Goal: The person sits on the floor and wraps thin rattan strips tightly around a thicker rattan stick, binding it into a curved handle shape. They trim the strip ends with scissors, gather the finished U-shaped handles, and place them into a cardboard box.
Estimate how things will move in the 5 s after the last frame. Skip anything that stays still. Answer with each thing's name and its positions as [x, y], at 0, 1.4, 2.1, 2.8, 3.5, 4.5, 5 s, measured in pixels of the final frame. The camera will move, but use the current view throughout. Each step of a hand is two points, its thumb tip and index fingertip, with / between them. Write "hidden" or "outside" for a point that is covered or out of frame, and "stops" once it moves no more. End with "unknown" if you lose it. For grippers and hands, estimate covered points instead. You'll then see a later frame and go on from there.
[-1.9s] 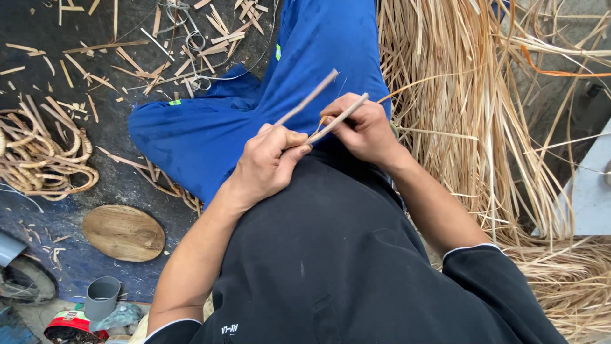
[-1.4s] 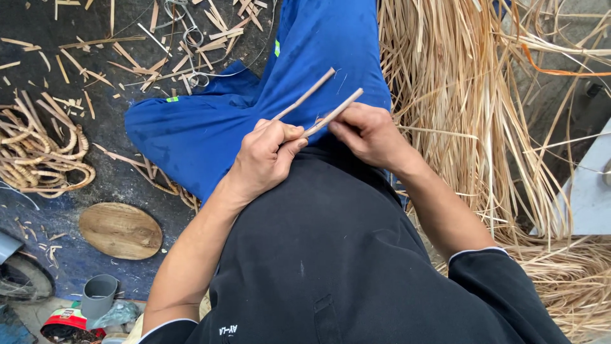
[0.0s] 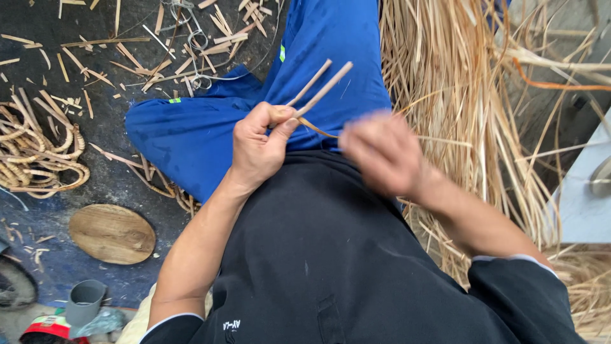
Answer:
U-shaped thick rattan stick: [292, 116] [313, 135] [136, 66] [116, 80] [296, 113] [323, 137] [334, 142]
thin orange-tan rattan strip: [325, 133] [398, 82] [390, 99] [287, 207] [395, 144] [338, 129] [355, 133]
left hand: [294, 119]/[291, 118] [310, 137]/[303, 138] [130, 74]/[119, 91] [112, 79]/[107, 99] [294, 115]/[288, 118] [322, 141]/[317, 136] [324, 145]/[330, 137]
right hand: [347, 146]/[344, 136] [318, 125]/[329, 143] [453, 139]/[462, 90] [357, 134]/[344, 112] [305, 130]/[308, 122] [321, 117]/[327, 114] [319, 129]/[331, 139]

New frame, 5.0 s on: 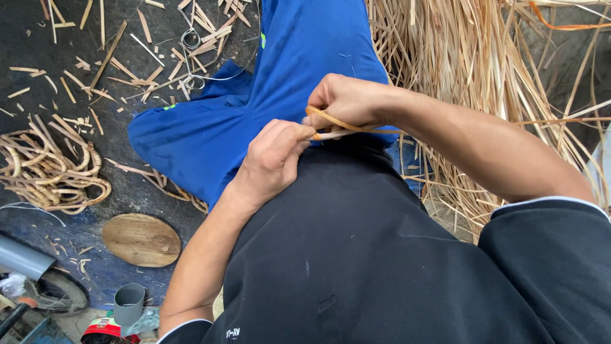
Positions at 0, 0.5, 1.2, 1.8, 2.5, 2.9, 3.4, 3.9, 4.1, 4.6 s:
U-shaped thick rattan stick: [315, 137] [317, 145] [312, 137] [299, 111] [284, 106] [297, 118] [314, 135] [311, 132] [312, 123] [306, 125]
thin orange-tan rattan strip: [342, 123] [331, 116] [361, 117] [329, 152] [284, 117] [356, 154] [336, 130] [361, 128] [369, 117] [350, 158]
left hand: [307, 140]/[309, 132] [309, 146]/[309, 143] [304, 142]/[300, 141] [292, 120]/[290, 118] [281, 113]/[278, 115] [291, 127]/[290, 128] [303, 136]/[300, 132] [301, 136]/[304, 127] stops
right hand: [303, 125]/[318, 133] [306, 111]/[315, 118] [360, 86]/[349, 96] [336, 145]/[334, 135] [299, 132]/[283, 120] [292, 130]/[288, 122] [298, 110]/[312, 113] [364, 85]/[349, 81] [402, 140]/[375, 100] [383, 149]/[378, 143]

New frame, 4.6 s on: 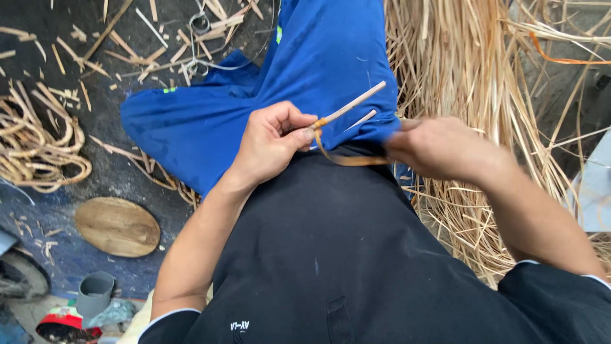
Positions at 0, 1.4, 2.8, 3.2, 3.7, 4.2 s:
U-shaped thick rattan stick: [320, 123] [330, 130] [320, 118] [321, 123] [330, 131] [339, 139]
thin orange-tan rattan strip: [358, 161] [352, 134] [324, 140] [322, 124] [338, 148] [357, 139]
left hand: [312, 129]/[314, 124] [317, 133]/[323, 126] [314, 122]/[315, 119] [316, 126]/[318, 124] [329, 138]/[328, 139] [329, 140]/[332, 131]
right hand: [393, 154]/[387, 148] [328, 114]/[335, 121] [335, 162]/[326, 143] [332, 162]/[318, 153] [328, 132]/[328, 124] [327, 119]/[338, 129]

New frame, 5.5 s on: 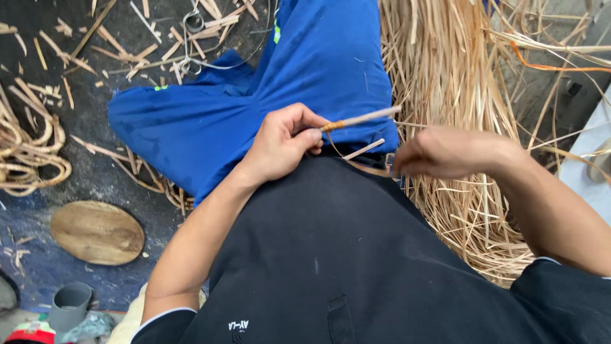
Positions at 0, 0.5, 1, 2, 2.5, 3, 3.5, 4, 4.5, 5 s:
U-shaped thick rattan stick: [329, 126] [327, 127] [340, 141] [317, 125] [260, 113] [287, 123] [284, 132] [281, 146] [301, 151] [293, 149]
thin orange-tan rattan strip: [368, 168] [328, 128] [369, 147] [312, 141] [359, 133] [287, 135] [282, 141] [276, 148] [411, 112] [343, 93]
left hand: [318, 133]/[325, 127] [323, 128]/[327, 124] [330, 144]/[327, 142] [305, 131]/[309, 126] [245, 120]/[245, 113] [276, 133]/[281, 127] [278, 138]/[281, 132] [272, 149]/[278, 141] [290, 160]/[286, 157] [280, 154]/[287, 143]
right hand: [401, 166]/[391, 163] [331, 156]/[319, 145] [325, 111]/[332, 110] [322, 163]/[317, 141] [267, 146]/[266, 137] [309, 155]/[288, 144] [292, 164]/[282, 156] [290, 175]/[279, 166] [281, 125]/[284, 123] [336, 124]/[340, 126]

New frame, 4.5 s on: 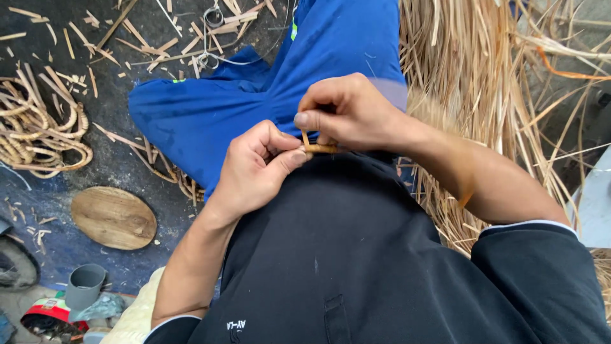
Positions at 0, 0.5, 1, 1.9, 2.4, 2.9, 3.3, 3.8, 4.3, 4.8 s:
U-shaped thick rattan stick: [315, 148] [307, 146] [308, 125] [326, 142] [318, 120] [328, 149] [325, 138] [319, 131] [333, 151] [327, 143]
thin orange-tan rattan strip: [430, 115] [360, 92] [397, 115] [373, 34] [364, 144] [379, 95] [376, 66] [384, 81] [391, 136] [387, 32]
left hand: [303, 156]/[299, 153] [293, 150]/[301, 139] [299, 127]/[303, 124] [308, 146]/[314, 137] [300, 127]/[304, 124] [316, 154]/[311, 151] [311, 143]/[316, 136] [308, 133]/[313, 129] [322, 158]/[316, 157] [311, 143]/[315, 137]
right hand: [297, 120]/[300, 119] [350, 122]/[355, 125] [318, 149]/[315, 146] [318, 124]/[324, 137] [386, 103]/[392, 92] [310, 122]/[319, 124] [334, 121]/[356, 136] [331, 153]/[329, 148] [319, 125]/[324, 126] [385, 115]/[395, 132]

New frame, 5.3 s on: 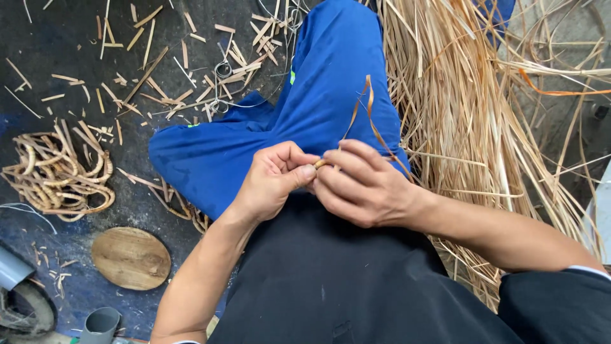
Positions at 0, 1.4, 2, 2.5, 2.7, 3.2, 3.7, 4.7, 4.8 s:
U-shaped thick rattan stick: [320, 163] [335, 164] [347, 187] [352, 180] [344, 175] [340, 170] [342, 169] [339, 156] [339, 151]
thin orange-tan rattan strip: [372, 119] [371, 194] [394, 249] [401, 38] [339, 38] [403, 108] [419, 138] [373, 156] [384, 165]
left hand: [312, 165]/[314, 162] [315, 173]/[319, 169] [337, 191]/[337, 191] [331, 188]/[334, 172] [326, 183]/[329, 176] [324, 178]/[327, 174] [335, 175]/[337, 171] [322, 163]/[329, 155] [317, 159]/[325, 154]
right hand: [325, 188]/[317, 178] [443, 136]/[446, 128] [333, 159]/[336, 164] [329, 158]/[339, 169] [356, 152]/[348, 154] [506, 151]/[498, 138] [353, 199]/[340, 188] [414, 143]/[403, 128] [423, 166]/[420, 146]

